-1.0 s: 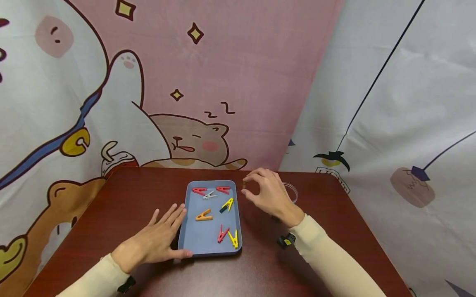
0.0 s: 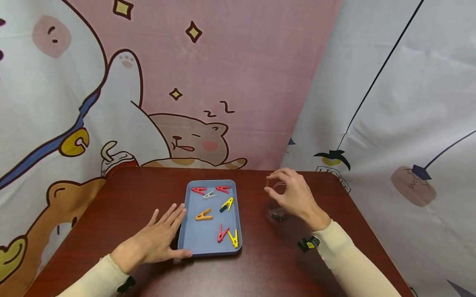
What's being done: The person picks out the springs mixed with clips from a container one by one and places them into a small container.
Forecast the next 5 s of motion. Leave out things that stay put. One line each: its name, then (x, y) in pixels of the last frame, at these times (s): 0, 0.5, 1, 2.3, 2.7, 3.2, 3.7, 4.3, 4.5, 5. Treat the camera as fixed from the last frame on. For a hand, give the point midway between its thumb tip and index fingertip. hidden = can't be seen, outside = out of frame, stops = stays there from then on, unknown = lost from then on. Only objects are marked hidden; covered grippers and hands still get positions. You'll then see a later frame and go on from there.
dark red spring: (267, 183) (278, 184) (285, 187) (284, 190) hidden hidden hidden hidden hidden hidden
right hand: (272, 185) (283, 186) (290, 189) (291, 191) (290, 191) (284, 190) (271, 191) (253, 193) (248, 194) (238, 200)

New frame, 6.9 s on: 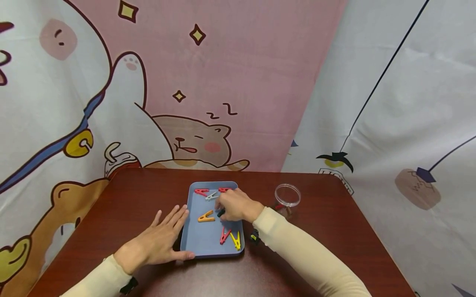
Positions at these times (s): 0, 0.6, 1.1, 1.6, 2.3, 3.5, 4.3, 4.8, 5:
dark green spring: (221, 212) (218, 213) (216, 213) (217, 209) (227, 201) (253, 191) (274, 188) (283, 189) (283, 189)
right hand: (223, 216) (223, 216) (221, 214) (221, 212) (232, 204) (258, 194) (281, 190) (289, 191) (290, 193)

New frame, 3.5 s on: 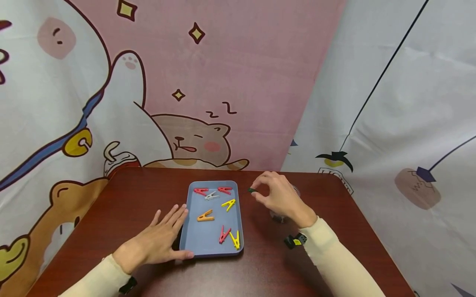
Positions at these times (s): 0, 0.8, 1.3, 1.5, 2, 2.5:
dark green spring: (252, 191) (273, 187) (282, 188) (283, 189) (285, 191) (283, 213)
right hand: (258, 193) (280, 190) (289, 191) (290, 192) (292, 194) (294, 194)

